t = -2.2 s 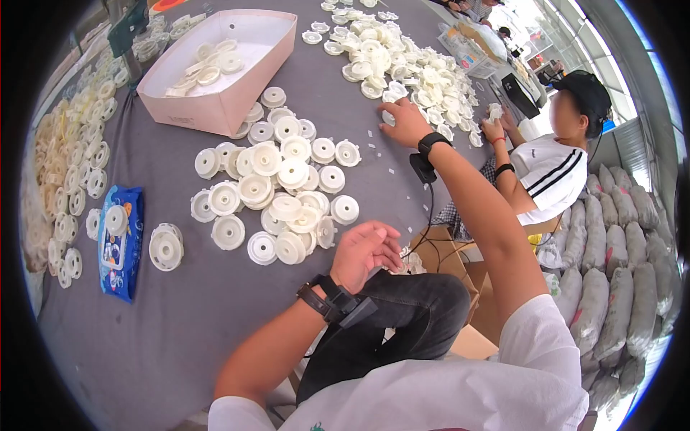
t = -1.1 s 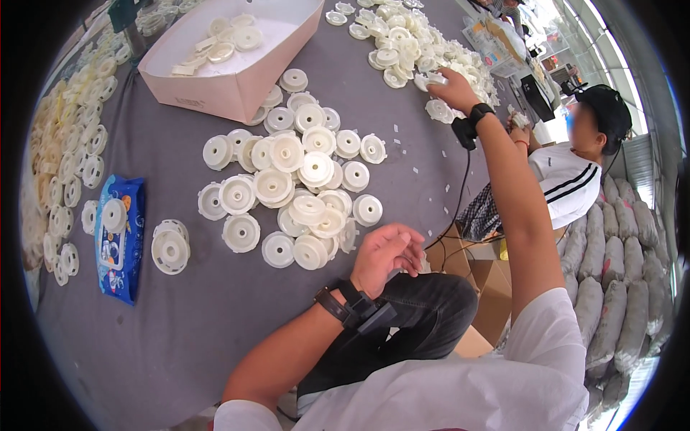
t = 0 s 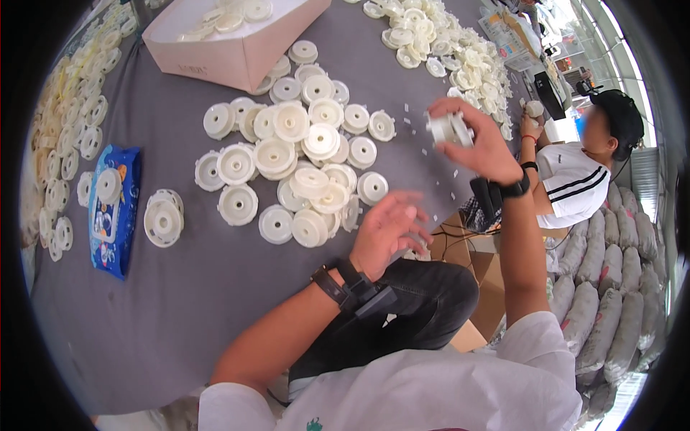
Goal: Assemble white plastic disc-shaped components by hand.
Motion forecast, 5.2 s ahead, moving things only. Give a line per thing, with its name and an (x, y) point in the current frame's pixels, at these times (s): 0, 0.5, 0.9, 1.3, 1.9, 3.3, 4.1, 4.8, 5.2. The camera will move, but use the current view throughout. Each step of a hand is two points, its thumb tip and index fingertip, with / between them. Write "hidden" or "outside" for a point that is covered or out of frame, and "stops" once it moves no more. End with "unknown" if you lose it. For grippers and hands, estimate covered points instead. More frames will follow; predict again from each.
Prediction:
white plastic disc: (461, 129) (438, 219) (454, 220) (464, 218) (446, 214) hidden hidden hidden hidden
white plastic disc: (448, 129) (420, 213) (423, 219) (424, 214) (415, 207) (435, 213) (432, 217) (433, 210) (432, 211)
white plastic disc: (438, 130) (407, 229) (410, 232) (406, 227) (392, 220) (408, 238) (403, 222) stops
left hand: (409, 209)/(420, 195) (412, 202)/(423, 183) (420, 215)/(425, 185) (413, 213)/(423, 197) (404, 203)/(411, 192) (423, 217)/(421, 200) (415, 224)/(413, 201) (415, 219)/(415, 200) (412, 218)/(411, 198)
right hand: (442, 147)/(437, 119) (414, 244)/(416, 190) (455, 228)/(444, 190) (483, 227)/(471, 184) (454, 234)/(463, 190) (444, 187)/(440, 167) (447, 226)/(458, 190) (453, 214)/(450, 191) (459, 212)/(453, 192)

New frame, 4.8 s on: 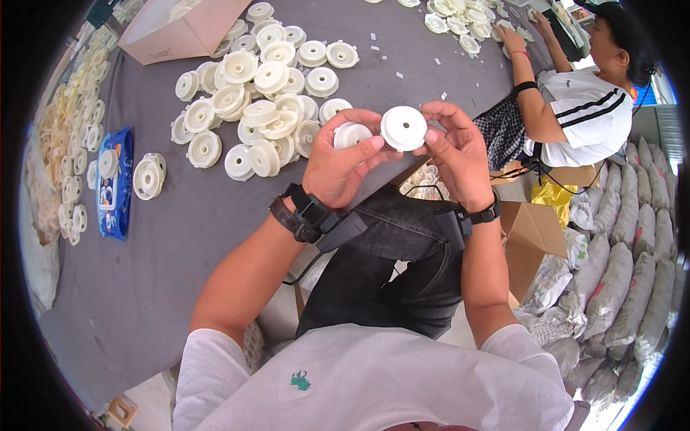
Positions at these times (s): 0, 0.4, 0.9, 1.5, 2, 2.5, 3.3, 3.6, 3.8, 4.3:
white plastic disc: (351, 139) (351, 138) (360, 144) (364, 150) (390, 141) (402, 132) (144, 15) stops
left hand: (379, 139)/(379, 119) (377, 138)/(375, 119) (385, 146)/(387, 128) (340, 107)/(394, 118) (356, 115)/(393, 119) (363, 124)/(384, 123) (365, 122)/(384, 137) (371, 129)/(390, 143) stops
right hand: (428, 131)/(423, 107) (436, 128)/(426, 107) (438, 133)/(429, 114) (422, 155)/(428, 125) (388, 166)/(397, 121) (397, 157)/(421, 110) outside outside outside outside

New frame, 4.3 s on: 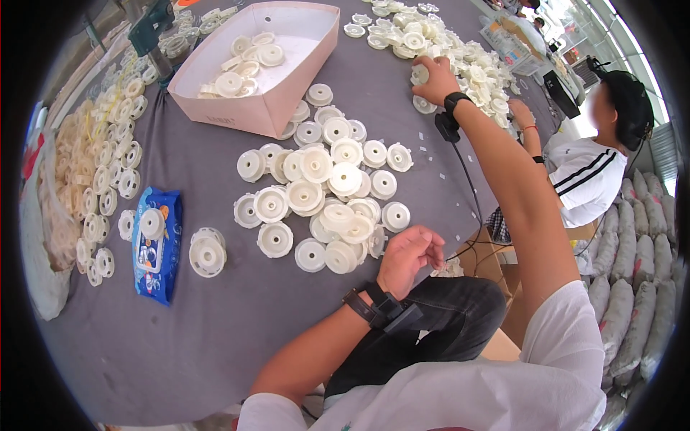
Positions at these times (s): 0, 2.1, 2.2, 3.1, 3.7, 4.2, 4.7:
white plastic disc: hidden (438, 250) (438, 249) (441, 253) (464, 223) hidden hidden
white plastic disc: hidden (431, 232) (431, 231) (435, 233) (424, 228) (437, 225) (440, 221)
left hand: (425, 233)/(438, 243) (404, 221)/(433, 213) (404, 221)/(432, 213) (407, 221)/(439, 215) (400, 212)/(434, 207) (407, 211)/(436, 209) (408, 207)/(441, 210)
right hand: (417, 88)/(416, 62) (487, 223)/(494, 191) (489, 223)/(496, 192) (484, 250)/(483, 237) (482, 223)/(475, 222) (426, 190)/(411, 170) (451, 221)/(450, 207)

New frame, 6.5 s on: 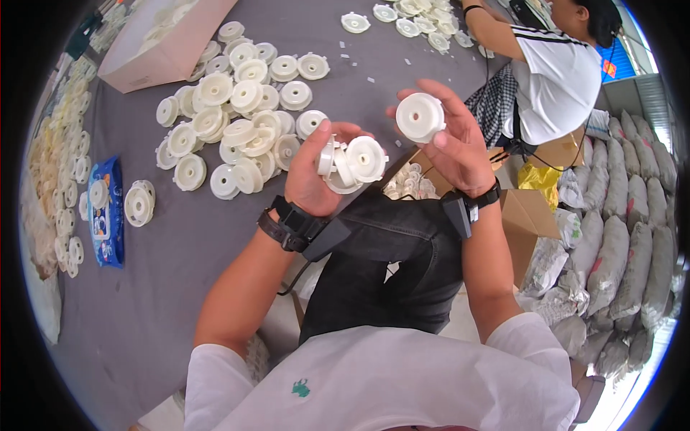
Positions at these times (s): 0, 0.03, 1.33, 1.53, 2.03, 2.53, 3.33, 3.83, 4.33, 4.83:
white plastic disc: (365, 158) (365, 158) (367, 129) (316, 47) hidden hidden hidden hidden hidden hidden
white plastic disc: (345, 166) (344, 166) (342, 158) (355, 159) (340, 151) (363, 140) (365, 133) (383, 115) (397, 114) (453, 157)
white plastic disc: (327, 156) (326, 156) (324, 151) (337, 155) (331, 152) (339, 139) (346, 146) (359, 147) stops
white plastic disc: (342, 180) (342, 180) (340, 172) (351, 171) (348, 166) (354, 161) (354, 163) (347, 161) stops
left hand: (321, 122)/(361, 127) (320, 122)/(360, 128) (315, 114)/(354, 119) (329, 118)/(360, 128) (323, 113)/(352, 117) (322, 112)/(364, 115) (367, 142)/(368, 121) (341, 126)/(369, 119) (335, 129)/(366, 118) (337, 138)/(371, 119)
right hand: (434, 134)/(421, 82) (447, 137)/(424, 82) (392, 149)/(389, 136) (336, 49)/(334, 48) (343, 154)/(330, 125) (366, 163)/(358, 114) (388, 142)/(386, 120) (408, 126)/(397, 118) (423, 126)/(411, 121) (462, 160)/(458, 149)

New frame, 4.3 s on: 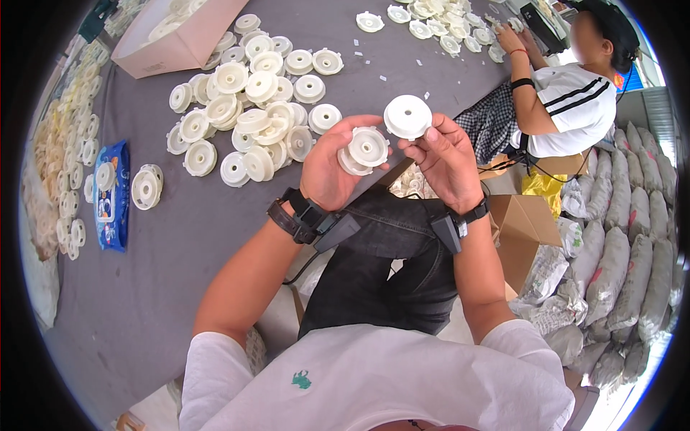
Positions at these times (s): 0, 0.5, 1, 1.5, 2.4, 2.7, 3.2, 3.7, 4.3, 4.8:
white plastic disc: (408, 116) (460, 162) hidden hidden hidden hidden hidden hidden hidden hidden
white plastic disc: (368, 147) (369, 148) (375, 142) (388, 136) (407, 142) hidden hidden hidden hidden hidden
white plastic disc: (355, 159) (355, 161) (356, 161) (355, 164) (354, 164) (354, 162) (385, 137) (391, 137) (391, 139) (398, 141)
left hand: (346, 128)/(377, 120) (348, 137)/(381, 120) (347, 133)/(376, 123) (360, 134)/(375, 139) (353, 126)/(375, 143) (339, 116)/(377, 141) (348, 123)/(377, 130) (360, 133)/(376, 134) (362, 135)/(377, 137) (366, 137)/(383, 138)
right hand: (432, 129)/(421, 123) (468, 165)/(464, 154) (392, 155)/(391, 145) (427, 132)/(407, 135) (432, 135)/(424, 148) (454, 160)/(461, 155) (407, 138)/(399, 140) (422, 137)/(406, 143) (421, 137)/(407, 148) (422, 141)/(412, 151)

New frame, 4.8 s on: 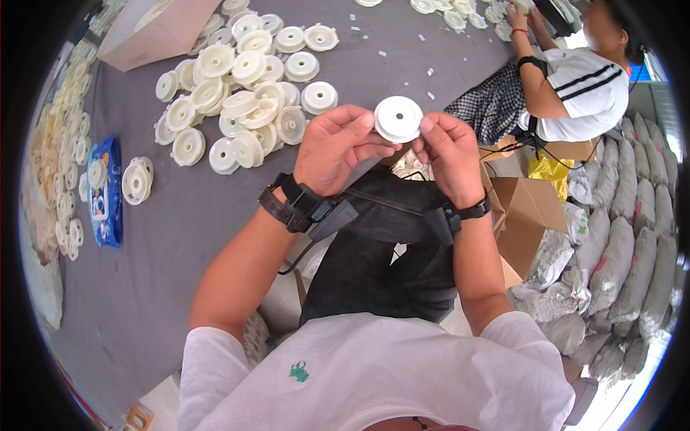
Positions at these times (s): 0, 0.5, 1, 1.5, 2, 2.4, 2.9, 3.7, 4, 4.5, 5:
white plastic disc: hidden hidden hidden hidden hidden (454, 12) (370, 108) (350, 114) (349, 135) stops
white plastic disc: hidden hidden hidden hidden (423, 4) (463, 2) (404, 82) (403, 95) (402, 97) (382, 101) (380, 99)
white plastic disc: hidden hidden hidden outside (403, 0) (408, 18) (420, 67) (414, 102) (420, 105) (420, 106) (421, 113)
left hand: (362, 116)/(381, 117) (349, 104)/(377, 109) (357, 117)/(380, 119) (366, 119)/(386, 123) (365, 121)/(385, 123) (365, 119)/(385, 122) (331, 90)/(376, 90) (324, 90)/(367, 84) (334, 88)/(377, 90) (357, 113)/(371, 102) (351, 110)/(367, 99)
right hand: (425, 119)/(414, 130) (506, 134)/(503, 135) (402, 18)/outside outside (424, 12)/outside (453, 1)/outside (439, 90)/(393, 57) (424, 108)/(403, 63) (427, 106)/(403, 69) (423, 100)/(404, 84) (412, 101)/(404, 97)

